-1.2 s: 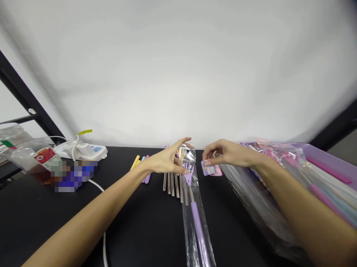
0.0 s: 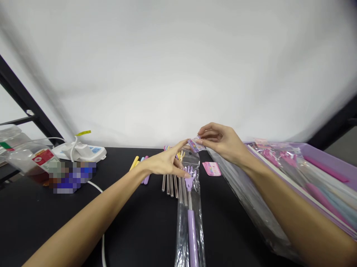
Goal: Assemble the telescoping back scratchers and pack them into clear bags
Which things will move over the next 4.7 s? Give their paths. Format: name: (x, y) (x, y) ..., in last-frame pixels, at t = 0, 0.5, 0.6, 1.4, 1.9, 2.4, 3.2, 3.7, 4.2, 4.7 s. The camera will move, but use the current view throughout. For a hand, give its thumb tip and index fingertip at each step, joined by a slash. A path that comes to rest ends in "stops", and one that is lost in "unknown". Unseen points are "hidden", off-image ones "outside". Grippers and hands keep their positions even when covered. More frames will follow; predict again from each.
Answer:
small purple label card: (194, 145) (198, 151) (199, 152) (195, 145) (197, 146) (197, 147) (196, 145) (196, 146) stops
left hand: (191, 179)/(195, 138) (191, 178)/(195, 137) (191, 177)/(194, 138) (191, 179)/(193, 135) (191, 180)/(193, 135) (191, 179)/(194, 137) (193, 179)/(201, 159) (194, 177)/(201, 154) (194, 177)/(202, 155) (194, 176)/(197, 157)
right hand: (196, 141)/(198, 137) (195, 146)/(193, 138) (196, 146)/(194, 137) (196, 141)/(201, 142) (196, 143)/(200, 142) (196, 144)/(200, 143) (196, 140)/(198, 138) (196, 142)/(198, 142) (195, 143)/(199, 143) (196, 145)/(195, 150)

